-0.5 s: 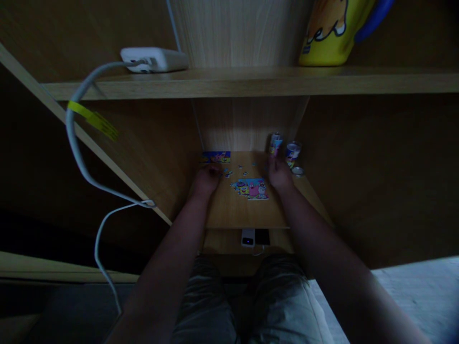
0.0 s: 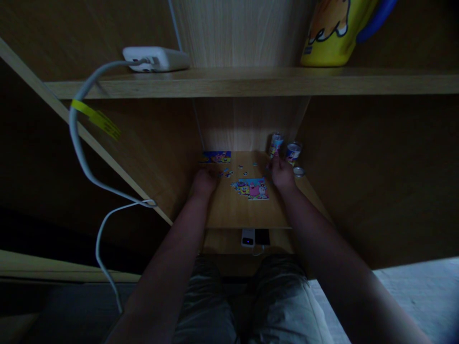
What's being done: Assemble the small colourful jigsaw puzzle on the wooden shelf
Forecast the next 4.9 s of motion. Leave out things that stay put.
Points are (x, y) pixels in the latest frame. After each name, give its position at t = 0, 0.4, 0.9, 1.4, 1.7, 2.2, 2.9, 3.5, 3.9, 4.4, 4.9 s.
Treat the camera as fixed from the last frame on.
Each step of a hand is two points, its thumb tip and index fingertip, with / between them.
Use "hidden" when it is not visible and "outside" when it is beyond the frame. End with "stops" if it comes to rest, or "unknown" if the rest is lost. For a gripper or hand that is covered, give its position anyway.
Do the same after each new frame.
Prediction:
small blue patterned jigsaw piece: hidden hidden (224, 171) (226, 172) (228, 173) (234, 180) (235, 182) (234, 180) (238, 187) stops
left hand: (215, 174)/(216, 173) (221, 176)/(220, 175) (222, 174)/(223, 173) (224, 172)/(224, 171) (225, 173)/(226, 171) (233, 179)/(234, 177) (235, 183)/(236, 180) (234, 181)/(237, 179) (238, 188)/(239, 184) stops
right hand: (276, 152)/(268, 169) (276, 152)/(268, 169) (275, 152)/(267, 169) (274, 153)/(267, 170) (252, 168)/(257, 177) (248, 184)/(249, 181) stops

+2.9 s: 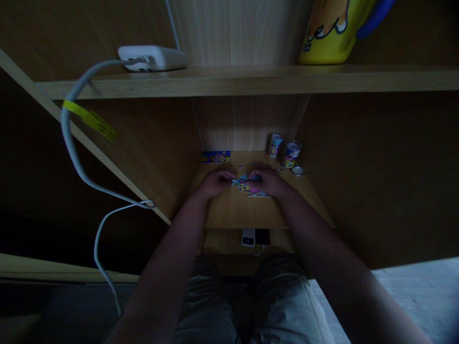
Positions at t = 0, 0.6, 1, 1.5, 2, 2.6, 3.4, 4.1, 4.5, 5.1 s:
left hand: (234, 183)/(236, 180) (234, 181)/(236, 179) (238, 188)/(238, 184) (239, 189)/(238, 187) (238, 189)/(239, 187) (239, 190)/(238, 189) (238, 192)/(237, 187) (239, 192)/(239, 189) (239, 192)/(238, 188) (238, 185)/(234, 183)

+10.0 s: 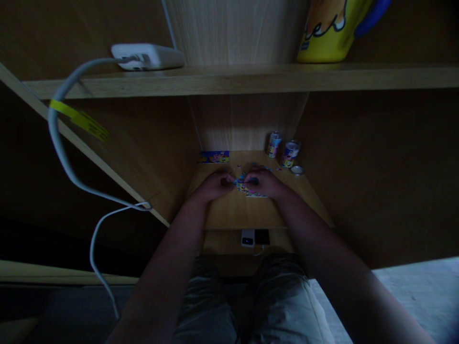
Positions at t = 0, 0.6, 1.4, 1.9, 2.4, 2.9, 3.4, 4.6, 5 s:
left hand: (234, 187)/(235, 184) (231, 185)/(235, 184) (222, 175)/(226, 176) (220, 177)/(223, 175) (235, 184)/(234, 186) (234, 185)/(234, 188) (216, 172)/(217, 170) (219, 175)/(219, 173) (219, 175)/(219, 174)
right hand: (243, 185)/(245, 185) (243, 185)/(245, 185) (242, 186)/(244, 186) (280, 149)/(272, 161) (307, 149)/(284, 158) (271, 164)/(278, 170) unknown

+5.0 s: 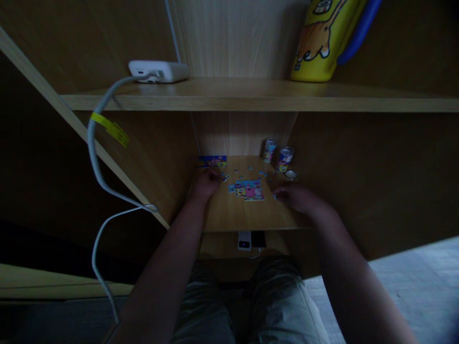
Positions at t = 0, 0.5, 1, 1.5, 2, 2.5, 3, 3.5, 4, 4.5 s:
small pale blue jigsaw piece: (275, 196) (268, 198) (237, 200) stops
left hand: (217, 179)/(217, 178) (232, 187)/(231, 187) (232, 188)/(232, 189) (232, 188)/(231, 189) (238, 200)/(237, 187) (220, 176)/(221, 176) (230, 183)/(235, 185) (220, 180)/(224, 179) (222, 181)/(227, 179) (238, 190)/(238, 191)
right hand: (280, 198)/(272, 197) (272, 198)/(268, 200) (238, 200)/(235, 201) (247, 176)/(251, 184) (271, 162)/(269, 170) (292, 157)/(282, 161) (248, 183)/(239, 181) (250, 177)/(249, 177) (249, 178)/(249, 179) (243, 184)/(244, 185)

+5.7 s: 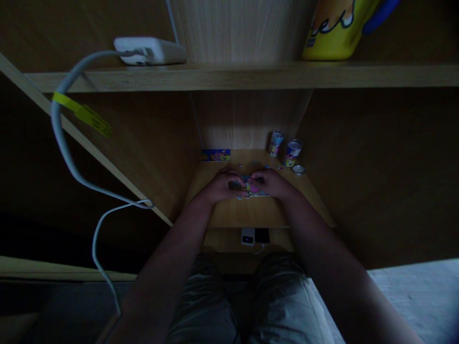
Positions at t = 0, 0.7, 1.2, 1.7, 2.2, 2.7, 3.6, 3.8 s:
left hand: (247, 195)/(244, 189) (248, 197)/(250, 192) (247, 197)/(245, 194) (246, 197)/(243, 193) (246, 197)/(246, 192) (244, 196)/(244, 191) (242, 183)/(241, 185) (223, 172)/(225, 168)

